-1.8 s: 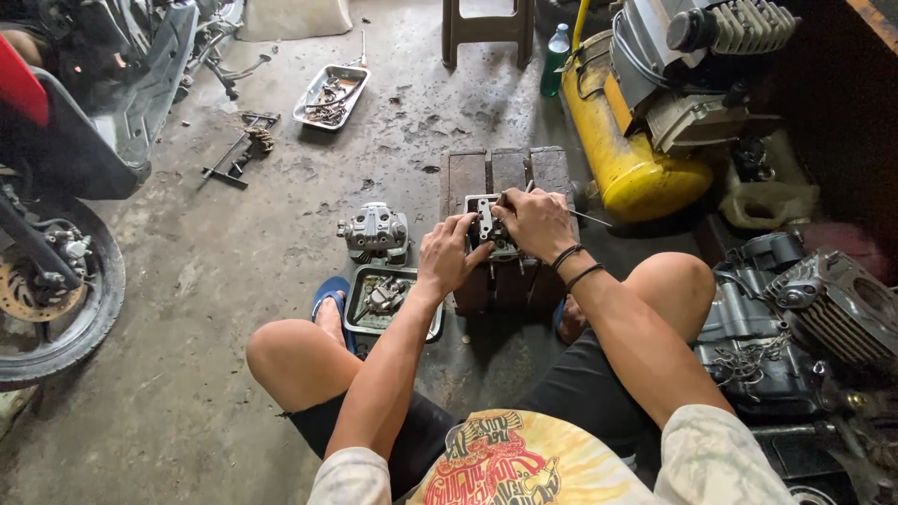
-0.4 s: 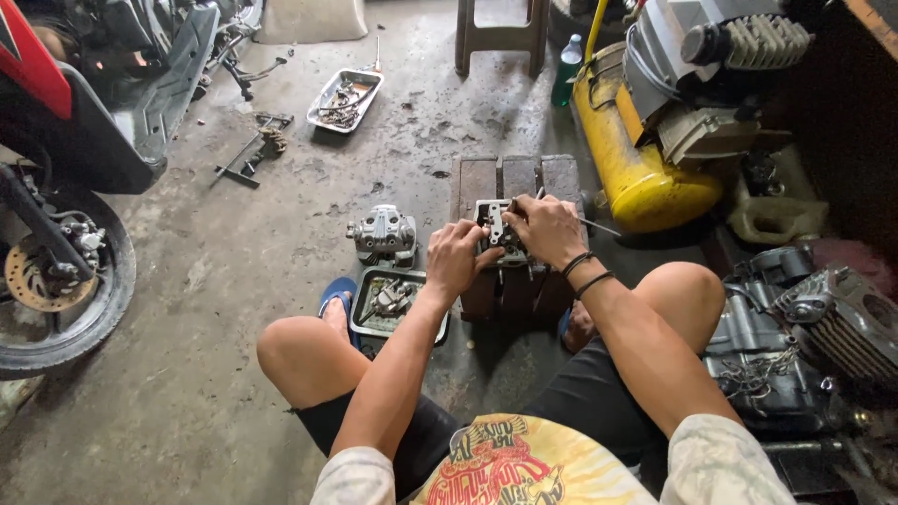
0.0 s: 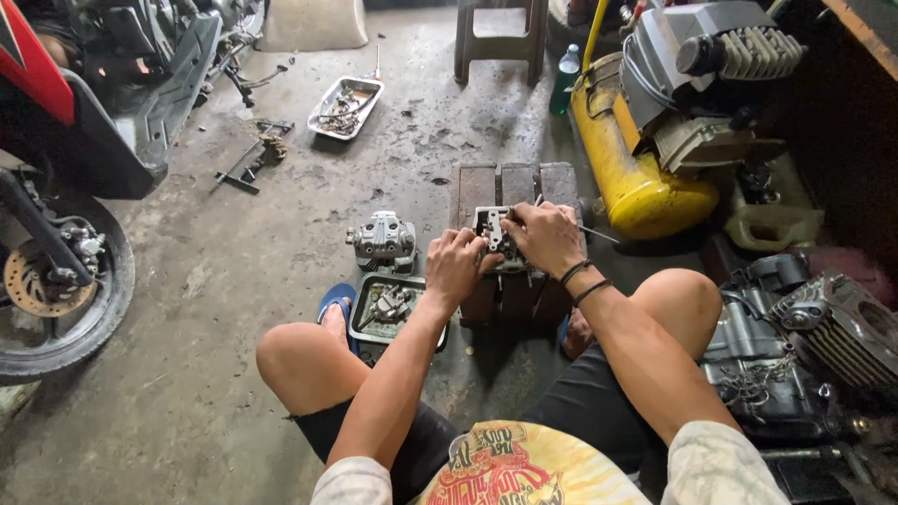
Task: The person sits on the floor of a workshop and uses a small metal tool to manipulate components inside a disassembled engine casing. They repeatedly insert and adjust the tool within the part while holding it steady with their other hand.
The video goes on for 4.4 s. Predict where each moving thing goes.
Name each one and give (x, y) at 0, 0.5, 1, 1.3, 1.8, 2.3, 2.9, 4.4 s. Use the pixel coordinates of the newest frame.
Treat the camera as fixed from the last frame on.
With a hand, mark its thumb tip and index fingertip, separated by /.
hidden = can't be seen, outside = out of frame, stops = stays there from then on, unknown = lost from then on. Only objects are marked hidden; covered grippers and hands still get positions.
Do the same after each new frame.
left hand: (501, 258)/(485, 245) (501, 258)/(482, 224) (502, 258)/(484, 240) (504, 257)/(487, 237) (503, 257)/(485, 233) (503, 255)/(487, 239) (502, 258)/(484, 226) (497, 256)/(486, 247)

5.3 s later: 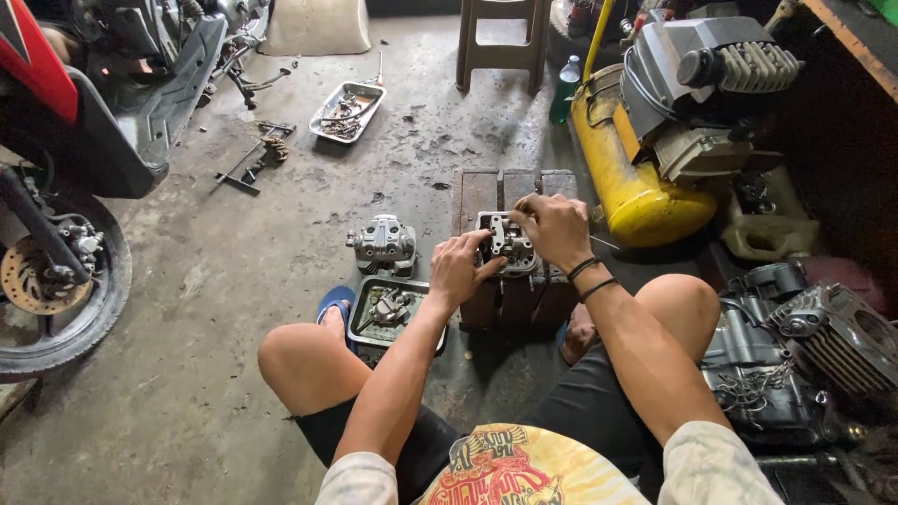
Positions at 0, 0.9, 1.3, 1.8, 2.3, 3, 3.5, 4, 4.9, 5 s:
left hand: (506, 263)/(489, 232) (505, 260)/(485, 255) (505, 260)/(485, 257) (506, 259)/(488, 245) (505, 263)/(487, 248) (506, 263)/(489, 237) stops

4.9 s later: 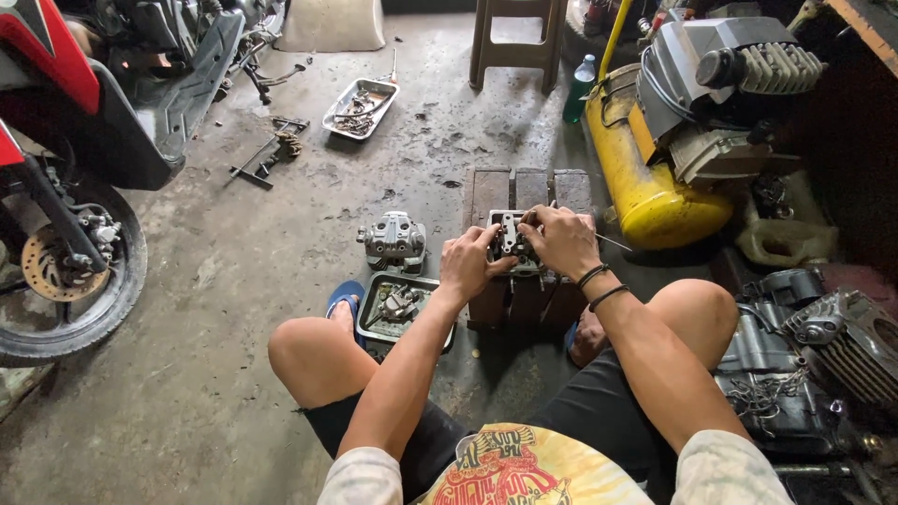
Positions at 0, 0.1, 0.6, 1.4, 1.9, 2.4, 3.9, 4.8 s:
left hand: (514, 263)/(498, 228) (516, 263)/(499, 229) (516, 261)/(497, 249) (517, 261)/(500, 230) (517, 263)/(499, 244) (515, 263)/(499, 232) (515, 262)/(500, 237) (516, 263)/(499, 227)

